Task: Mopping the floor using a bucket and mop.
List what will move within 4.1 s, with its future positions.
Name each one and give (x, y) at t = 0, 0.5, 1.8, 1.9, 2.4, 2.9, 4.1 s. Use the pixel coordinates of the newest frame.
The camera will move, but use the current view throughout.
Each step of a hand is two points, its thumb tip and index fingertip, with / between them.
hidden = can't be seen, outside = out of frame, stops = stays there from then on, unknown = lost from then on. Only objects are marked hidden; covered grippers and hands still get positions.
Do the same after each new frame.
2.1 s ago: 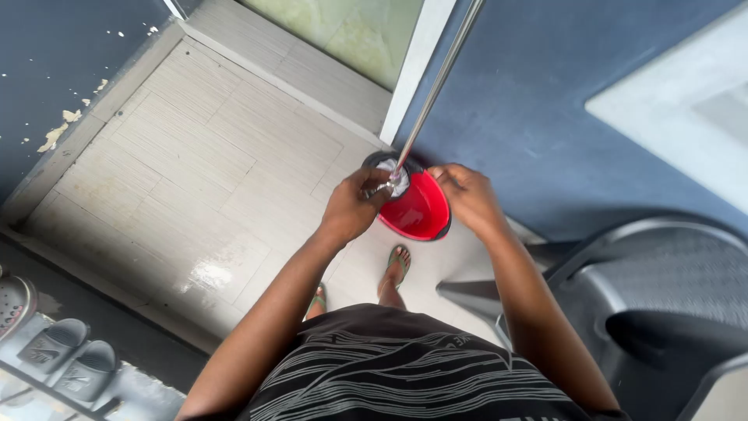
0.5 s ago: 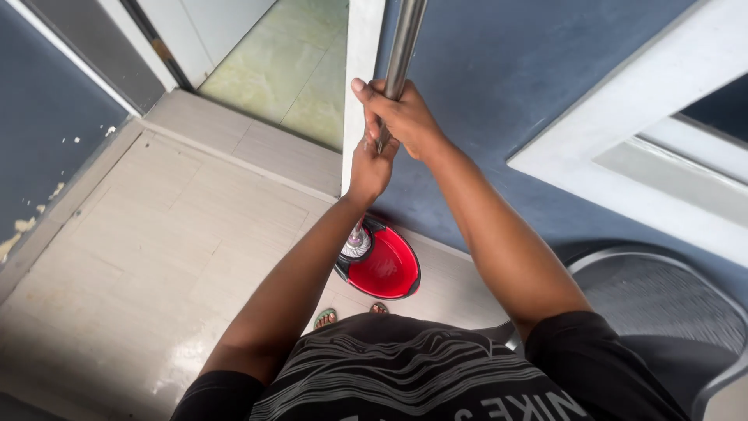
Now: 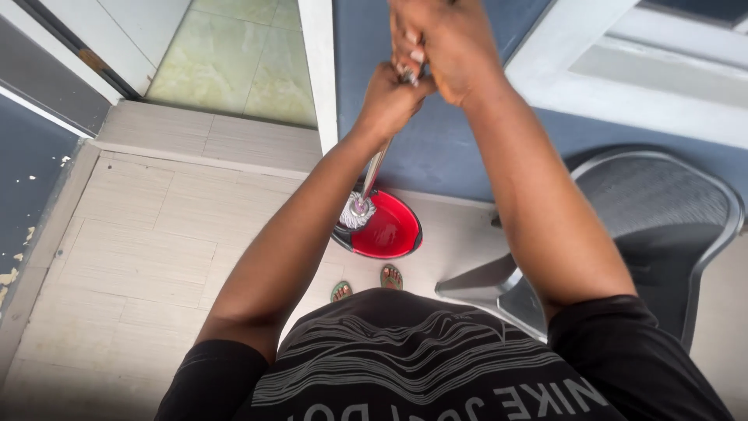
mop with metal handle and purple grip: (381, 152) (419, 161) (465, 173) (462, 175) (452, 170) (443, 174) (436, 185)
left hand: (435, 81)/(420, 95) (496, 78)/(481, 95) (524, 123)/(513, 127) (506, 137)/(496, 141) (464, 178)/(464, 173) (444, 202)/(435, 197) (434, 194)/(428, 184)

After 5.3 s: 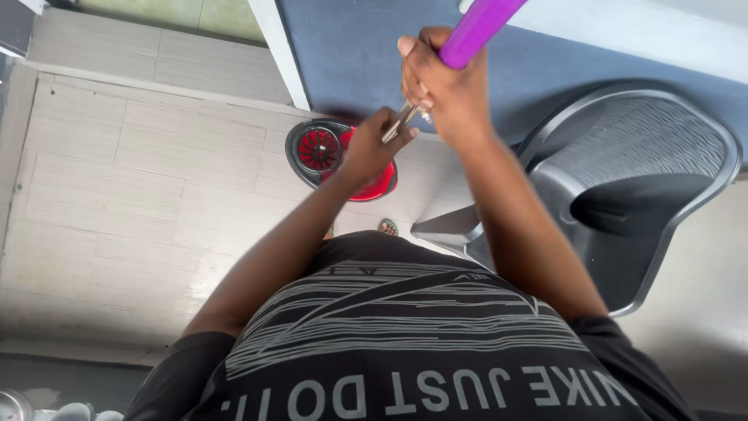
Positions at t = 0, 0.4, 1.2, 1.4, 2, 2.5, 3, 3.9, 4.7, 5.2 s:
mop with metal handle and purple grip: (397, 125) (398, 131) (374, 131) (375, 128) (385, 133) (379, 120) (378, 134) (374, 132) (379, 101) (357, 52)
left hand: (421, 143)/(402, 140) (418, 150)/(406, 135) (363, 162)/(350, 146) (362, 163)/(352, 143) (358, 162)/(356, 142) (357, 161)/(359, 140) (374, 162)/(361, 132) (377, 155)/(367, 130) (378, 111)/(376, 107) (371, 31)/outside
right hand: (400, 52)/(430, 86) (384, 78)/(416, 91) (355, 113)/(364, 114) (352, 93)/(372, 120) (368, 103)/(381, 117) (356, 111)/(370, 117) (359, 103)/(387, 115) (350, 86)/(369, 114) (358, 65)/(361, 88) outside

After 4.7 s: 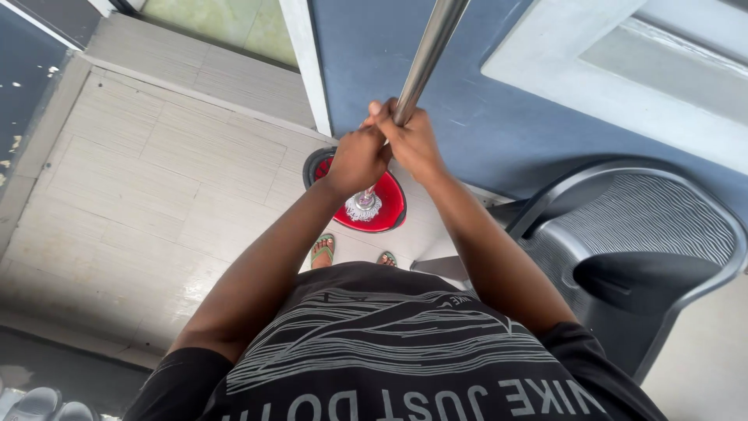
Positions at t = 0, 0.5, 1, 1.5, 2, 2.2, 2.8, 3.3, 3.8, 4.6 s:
mop with metal handle and purple grip: (389, 138) (371, 94) (348, 81) (345, 108) (352, 105) (345, 110) (339, 113) (347, 118) (341, 108) (352, 115)
left hand: (388, 147)/(386, 143) (388, 77)/(375, 18) (373, 53)/(361, 5) (375, 120)/(365, 116) (389, 128)/(378, 115) (368, 118)/(365, 111) (369, 117)/(363, 129) (373, 132)/(367, 141) (368, 125)/(367, 131) (376, 134)/(371, 138)
right hand: (374, 104)/(373, 124) outside/(354, 38) outside/(329, 26) (310, 61)/(329, 90) (324, 38)/(352, 75) (309, 55)/(342, 88) (307, 25)/(332, 75) (324, 36)/(342, 84) (314, 27)/(337, 71) (334, 42)/(349, 83)

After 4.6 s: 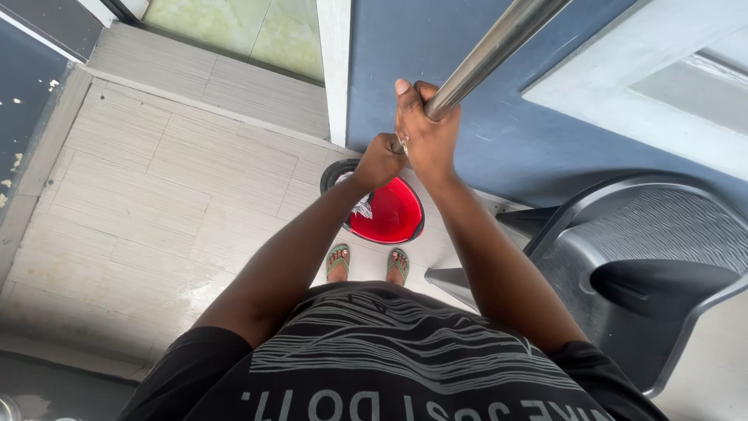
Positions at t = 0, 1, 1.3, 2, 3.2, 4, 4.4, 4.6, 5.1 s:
mop with metal handle and purple grip: (400, 145) (404, 136) (406, 130) (400, 132) (408, 114) (387, 85) (391, 118) (390, 140) (406, 146)
left hand: (414, 158)/(407, 161) (423, 147)/(415, 156) (421, 142)/(412, 152) (419, 146)/(410, 154) (422, 134)/(397, 145) (405, 126)/(384, 128) (406, 139)/(397, 144) (403, 146)/(398, 153) (421, 158)/(408, 163)
right hand: (400, 83)/(413, 122) (407, 72)/(434, 113) (420, 41)/(434, 90) (403, 73)/(420, 107) (416, 6)/(429, 45) outside/(413, 15) (383, 18)/(412, 57) (388, 49)/(414, 92) (422, 63)/(448, 120)

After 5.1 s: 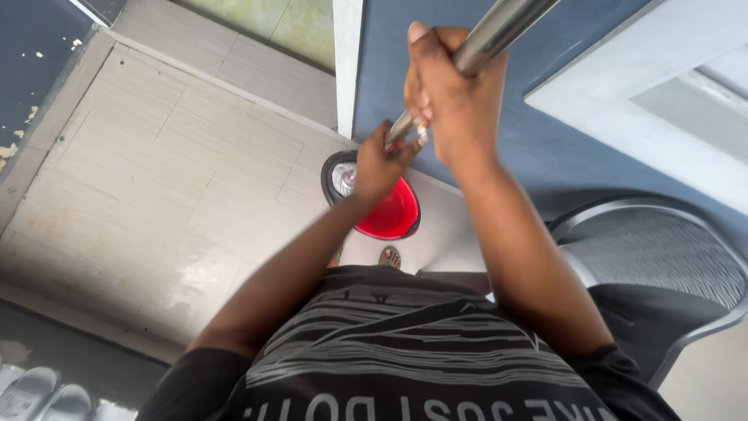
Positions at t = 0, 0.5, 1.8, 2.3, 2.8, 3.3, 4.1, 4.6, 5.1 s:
mop with metal handle and purple grip: (400, 129) (396, 143) (436, 122) (422, 169) (406, 157) (374, 163) (372, 144) (375, 132) (374, 131)
left hand: (417, 149)/(404, 153) (415, 145)/(403, 133) (425, 156)/(423, 151) (417, 205)/(420, 202) (393, 205)/(388, 190) (363, 204)/(360, 183) (367, 190)/(362, 170) (362, 178)/(361, 168) (355, 183)/(355, 167)
right hand: (411, 34)/(433, 95) (392, 65)/(424, 115) (464, 39)/(449, 78) (461, 115)/(433, 143) (470, 115)/(442, 127) (447, 147)/(406, 149) (443, 101)/(397, 113) (431, 86)/(392, 106) (431, 64)/(393, 95)

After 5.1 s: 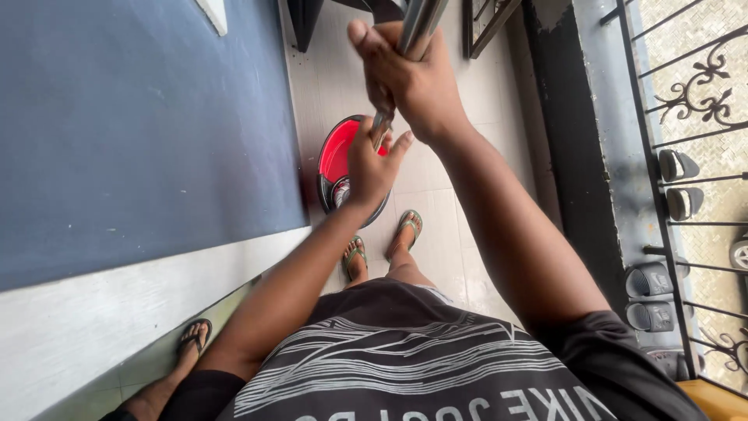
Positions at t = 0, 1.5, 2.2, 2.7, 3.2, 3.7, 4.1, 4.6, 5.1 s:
mop with metal handle and purple grip: (381, 126) (387, 141) (394, 123) (392, 133) (377, 149) (379, 157) (386, 137) (398, 130) (424, 151)
left hand: (411, 138)/(393, 150) (411, 140)/(395, 146) (411, 135)/(404, 146) (398, 131)/(388, 139) (396, 144)/(385, 156) (395, 152)/(385, 167) (403, 146)/(386, 160) (410, 149)/(399, 160) (434, 158)/(424, 164)
right hand: (349, 52)/(376, 95) (366, 66)/(388, 104) (396, 21)/(402, 68) (382, 54)/(399, 92) (348, 58)/(373, 112) (361, 83)/(378, 133) (383, 46)/(389, 95) (408, 45)/(423, 91) (446, 71)/(446, 118)

